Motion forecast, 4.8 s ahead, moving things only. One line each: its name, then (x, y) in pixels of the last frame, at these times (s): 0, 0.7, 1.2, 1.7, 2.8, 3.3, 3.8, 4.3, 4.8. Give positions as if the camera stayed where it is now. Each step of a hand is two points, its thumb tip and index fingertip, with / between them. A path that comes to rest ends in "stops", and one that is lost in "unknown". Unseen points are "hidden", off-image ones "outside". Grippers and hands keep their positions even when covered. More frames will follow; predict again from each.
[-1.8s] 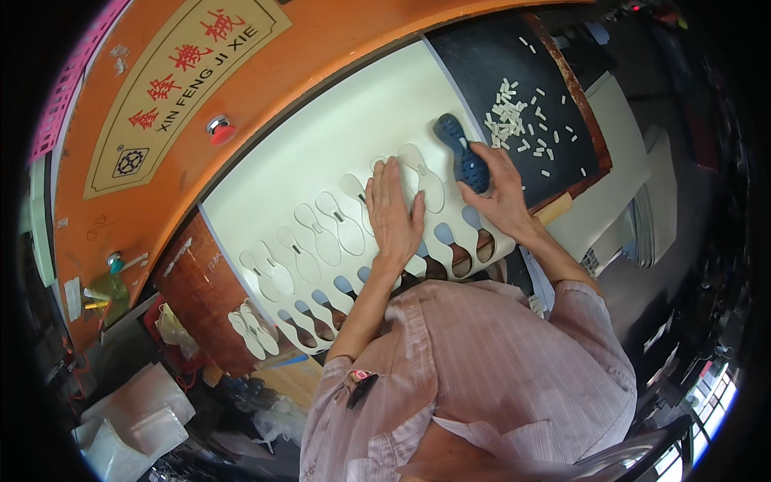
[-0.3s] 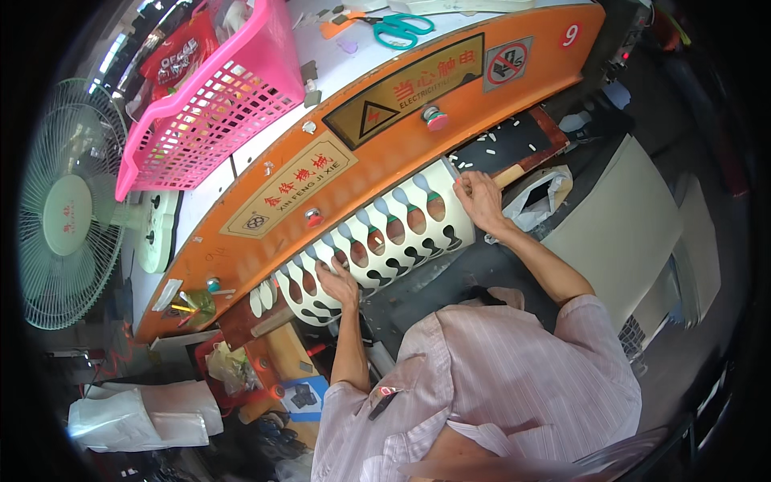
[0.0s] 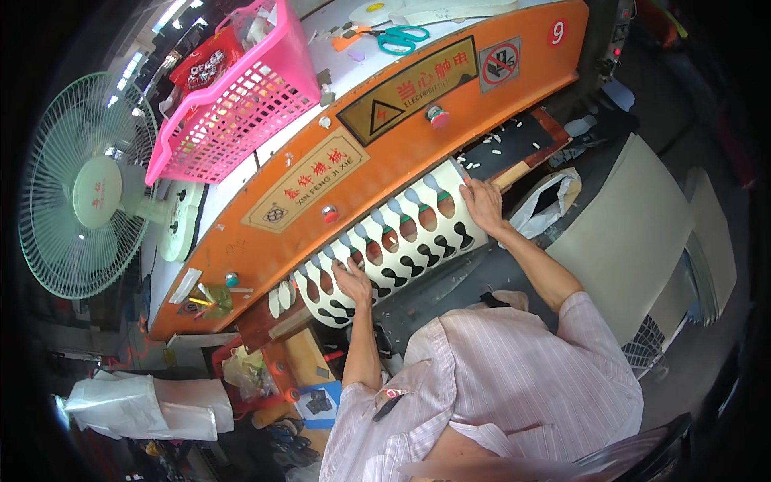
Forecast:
blue sole-shaped cutting die: hidden (426, 181) (438, 194) (455, 164) (449, 183) (452, 180) (443, 176) (482, 164) (475, 174)
large cream sheet with sole cutouts: (388, 239) (393, 249) (398, 249) (398, 249) (398, 249) (398, 249) (398, 249) (398, 249) (402, 257)
reddish-brown wooden sliding board: (265, 319) (273, 320) (282, 320) stops
left hand: (350, 258)/(337, 259) (371, 292)/(351, 286) (440, 216)/(422, 196) (439, 210)/(421, 195) (448, 192)/(466, 199) (450, 187)/(468, 198) (441, 190)/(460, 194) (355, 305)/(342, 304) (336, 341)/(339, 347)
right hand: (461, 187)/(468, 186) (449, 207)/(458, 181) (449, 220)/(450, 193) (467, 177)/(471, 169) (457, 188)/(457, 181) (465, 190)/(467, 186) (455, 205)/(455, 174) (496, 189)/(499, 168) (502, 207)/(511, 207)

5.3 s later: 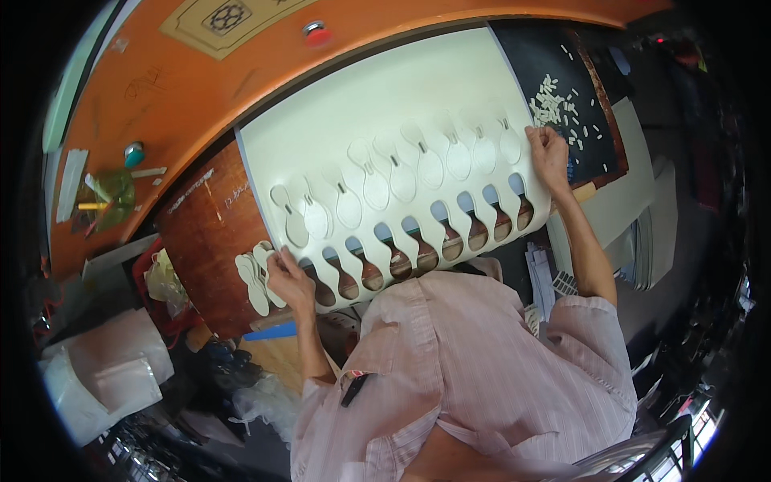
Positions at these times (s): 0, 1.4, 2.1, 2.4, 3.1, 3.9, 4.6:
blue sole-shaped cutting die: (569, 163) (392, 133) (269, 167) stops
large cream sheet with sole cutouts: (395, 166) (397, 163) (397, 166) (386, 160) (392, 158) (411, 157) (393, 158)
left hand: (285, 249)/(287, 257) (310, 280)/(315, 281) (319, 288)/(321, 288) (315, 285)/(319, 287) (312, 287)/(317, 287) (282, 271)/(273, 262) (265, 168)/(261, 168)
right hand: (529, 130)/(533, 138) (409, 162)/(414, 125) (294, 174)/(301, 142) (484, 75)/(498, 63) (494, 65)/(511, 65) (510, 48)/(507, 60) (504, 47)/(501, 60)

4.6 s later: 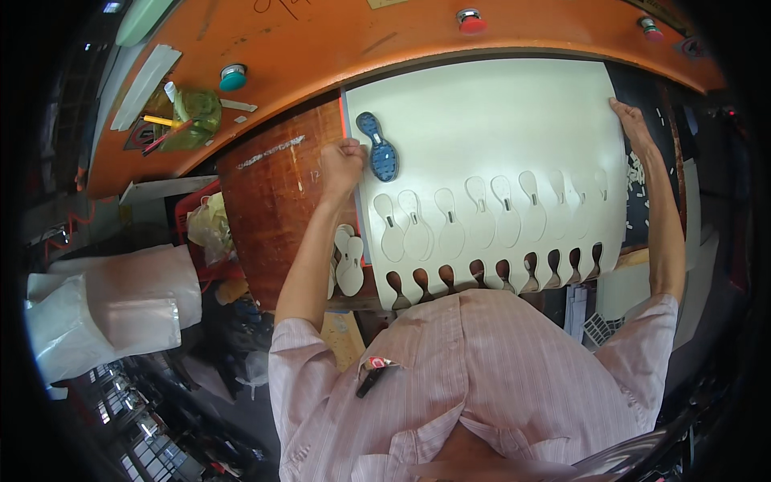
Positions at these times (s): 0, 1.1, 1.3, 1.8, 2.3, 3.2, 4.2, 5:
cream cut-out insole piece: hidden hidden hidden hidden hidden hidden (359, 261) (347, 174)
left hand: (363, 147)/(358, 146) (363, 139)/(362, 151) (362, 138)/(360, 152) (364, 140)/(361, 151) (365, 132)/(359, 151) (364, 173)/(363, 157) (382, 276)/(373, 266) (367, 188)/(358, 179)
right hand: (609, 98)/(602, 108) (611, 100)/(604, 110) (611, 99)/(603, 109) (617, 98)/(608, 103) (607, 97)/(602, 102) (438, 156)/(442, 119) (434, 169)/(437, 142) (696, 146)/(691, 142)

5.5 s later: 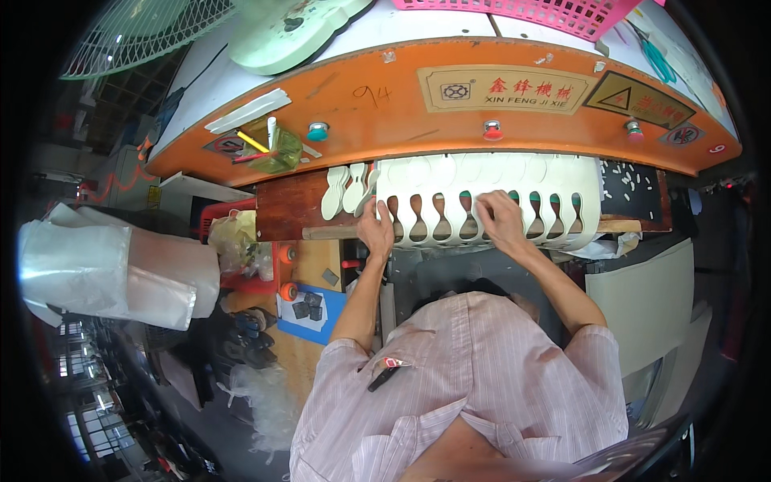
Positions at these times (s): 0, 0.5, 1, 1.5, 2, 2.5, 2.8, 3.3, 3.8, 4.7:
blue sole-shaped cutting die: hidden hidden (391, 158) (391, 165) (406, 151) (409, 152) (416, 155) (416, 153) (413, 145) (413, 145)
large cream sheet with sole cutouts: (489, 193) (477, 191) (469, 182) (469, 182) (469, 182) (469, 182) (469, 182) (469, 182) (469, 182) (489, 172)
reddish-brown wooden sliding board: (301, 205) (309, 215) (311, 226) (311, 226) (311, 226) (311, 226) (311, 226) (311, 226) (306, 221) (300, 183)
cream cut-out insole piece: (366, 193) (372, 221) (364, 249) hidden hidden hidden hidden hidden hidden hidden
left hand: (382, 202)/(377, 199) (382, 237)/(372, 228) (358, 260)/(358, 262) (379, 185)/(378, 169) (382, 189)/(382, 173) (402, 177)/(395, 170) (390, 180)/(388, 181) (391, 171)/(386, 171) (388, 251)/(383, 241) (381, 199)/(375, 197)
right hand: (480, 202)/(481, 201) (455, 199)/(455, 194) (397, 180)/(403, 157) (388, 191)/(398, 162) (407, 166)/(419, 158) (411, 168)/(419, 159) (424, 169)/(431, 163) (414, 176)/(424, 149) (419, 175)/(431, 147) (608, 144)/(612, 146)

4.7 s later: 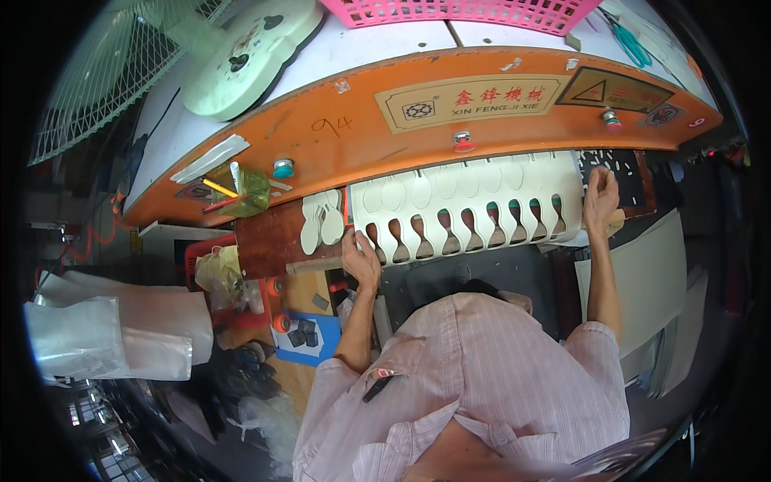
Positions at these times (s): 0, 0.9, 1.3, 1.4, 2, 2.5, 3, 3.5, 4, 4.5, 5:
blue sole-shaped cutting die: (387, 181) (387, 181) (390, 208) (393, 212) (441, 203) (466, 225) (491, 237) (514, 243) (503, 229) (442, 218) (404, 199)
large cream sheet with sole cutouts: (467, 202) (455, 221) (455, 229) stops
reddish-brown wooden sliding board: (277, 239) (289, 253) (297, 262) stops
left hand: (358, 233)/(353, 229) (369, 271)/(358, 257) (382, 220)/(372, 195) (385, 229)/(375, 204) (390, 228)/(379, 211) (452, 218)/(472, 230) (480, 228)/(491, 243) (499, 230)/(508, 245) (487, 215)/(503, 225) (428, 216)/(445, 216) (376, 328)/(365, 319)
right hand: (594, 171)/(598, 170) (560, 215)/(572, 211) (391, 236)/(397, 201) (396, 243)/(402, 210) (442, 237)/(454, 202) (467, 243)/(471, 218) (486, 255)/(494, 234) (509, 255)/(518, 242) (546, 233)/(556, 222) (447, 241)/(453, 209) (405, 223)/(417, 197)

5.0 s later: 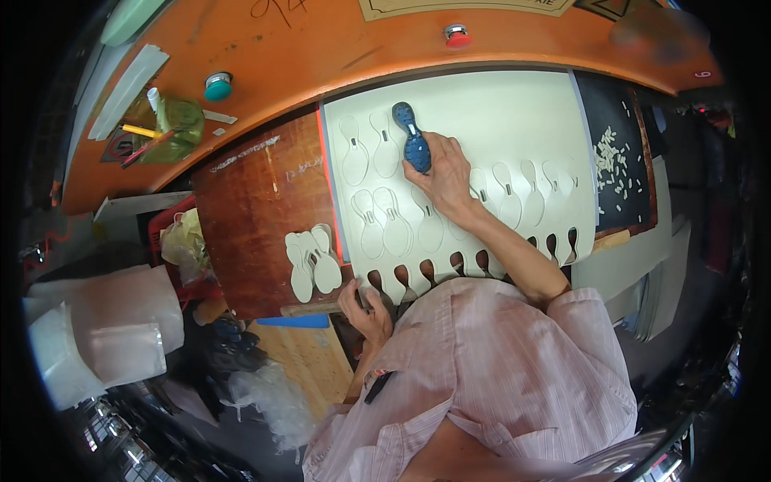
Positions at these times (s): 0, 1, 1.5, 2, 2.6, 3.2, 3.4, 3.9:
blue sole-shaped cutting die: (412, 137) hidden hidden hidden (407, 125) (421, 133) (456, 119) (433, 123)
large cream sheet with sole cutouts: (458, 178) (466, 157) (477, 178) (476, 176) (459, 169) stops
reddish-brown wooden sliding board: (265, 217) (243, 187) (246, 234) (248, 223) (255, 218) stops
left hand: (366, 290)/(352, 279) (337, 204)/(331, 197) (333, 202)/(327, 195) (336, 207)/(331, 201) (391, 168)/(377, 140) (401, 164)/(379, 133) (401, 163)/(378, 133) (360, 245)/(349, 233)
right hand: (408, 165)/(426, 132) (656, 130)/(654, 126) (613, 217)/(612, 216) (599, 215)/(590, 221) (445, 163)/(465, 124) (435, 153)/(440, 129) (454, 153)/(465, 120) (430, 155)/(445, 119)

